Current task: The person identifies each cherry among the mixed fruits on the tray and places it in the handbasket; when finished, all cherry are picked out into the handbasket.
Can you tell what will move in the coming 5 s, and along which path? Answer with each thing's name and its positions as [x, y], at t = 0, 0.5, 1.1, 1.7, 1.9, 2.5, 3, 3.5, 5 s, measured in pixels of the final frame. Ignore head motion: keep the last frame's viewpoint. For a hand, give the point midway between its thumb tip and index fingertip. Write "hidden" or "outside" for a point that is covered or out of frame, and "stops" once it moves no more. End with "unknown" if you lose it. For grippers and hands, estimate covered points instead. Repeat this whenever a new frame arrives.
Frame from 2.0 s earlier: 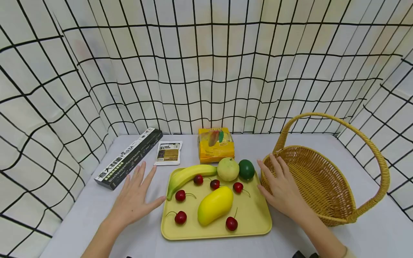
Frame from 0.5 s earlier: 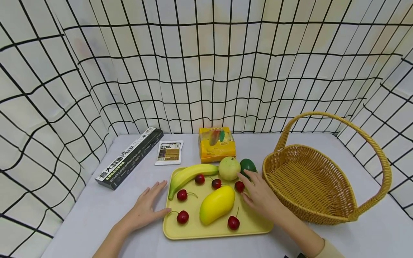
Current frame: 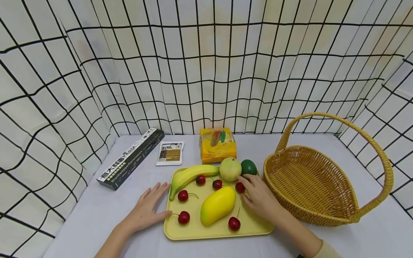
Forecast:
red cherry: [240, 188] [240, 188] [240, 188] [240, 188] [241, 189] [235, 190] [237, 191] [239, 192] [259, 175]
right hand: [232, 184] [232, 188] [232, 188] [231, 188] [231, 187] [229, 188] [227, 191] [230, 191] [249, 175]

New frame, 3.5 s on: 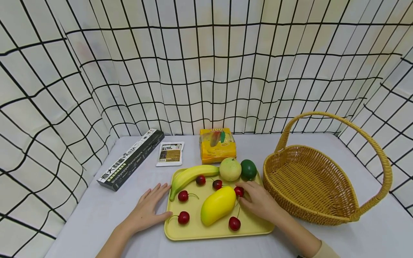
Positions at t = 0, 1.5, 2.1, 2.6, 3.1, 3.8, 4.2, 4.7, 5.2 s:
red cherry: [239, 191] [259, 174] [272, 171] [275, 172] [279, 178] stops
right hand: [230, 191] [249, 174] [261, 171] [266, 172] [265, 178] [265, 181] [266, 180] [265, 174] [258, 173]

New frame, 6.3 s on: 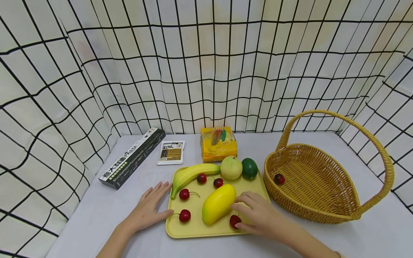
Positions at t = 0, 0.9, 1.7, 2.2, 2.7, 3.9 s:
red cherry: [235, 221] [235, 223] [236, 222] [236, 222] [236, 220] [239, 211]
right hand: [224, 215] [222, 227] [225, 225] [225, 224] [223, 220] [228, 210]

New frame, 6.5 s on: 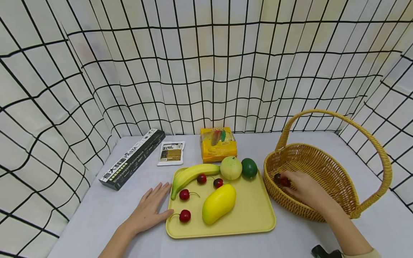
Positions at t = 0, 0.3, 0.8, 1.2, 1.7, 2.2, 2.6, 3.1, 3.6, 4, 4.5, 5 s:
red cherry: [285, 182] [285, 185] [284, 187] [284, 188] stops
right hand: [273, 184] [273, 186] [273, 188] [271, 186] [272, 183] [273, 177] [273, 168] [262, 164] [241, 166] [224, 172] [209, 176] [203, 181]

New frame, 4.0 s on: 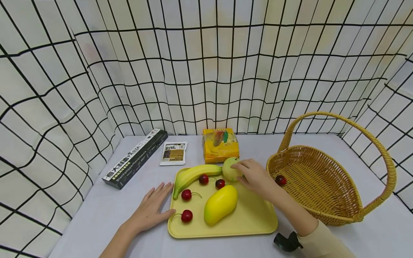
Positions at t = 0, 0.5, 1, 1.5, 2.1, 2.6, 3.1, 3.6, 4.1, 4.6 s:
dark red cherry: [220, 184] [220, 184] [219, 184] [218, 184] [214, 184] [207, 186] [204, 188] stops
right hand: [226, 173] [211, 177] [206, 181] [206, 183] [201, 184] [196, 188] [196, 190] [194, 194] stops

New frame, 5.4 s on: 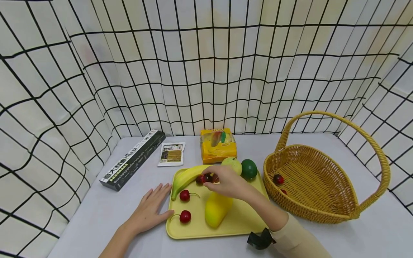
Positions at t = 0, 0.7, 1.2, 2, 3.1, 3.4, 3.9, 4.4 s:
dark red cherry: [207, 178] [233, 170] [255, 169] [283, 173] [289, 186] [290, 186] [290, 187] [286, 190]
right hand: [196, 180] [222, 171] [244, 170] [273, 173] [278, 186] [279, 186] [279, 184] [278, 179]

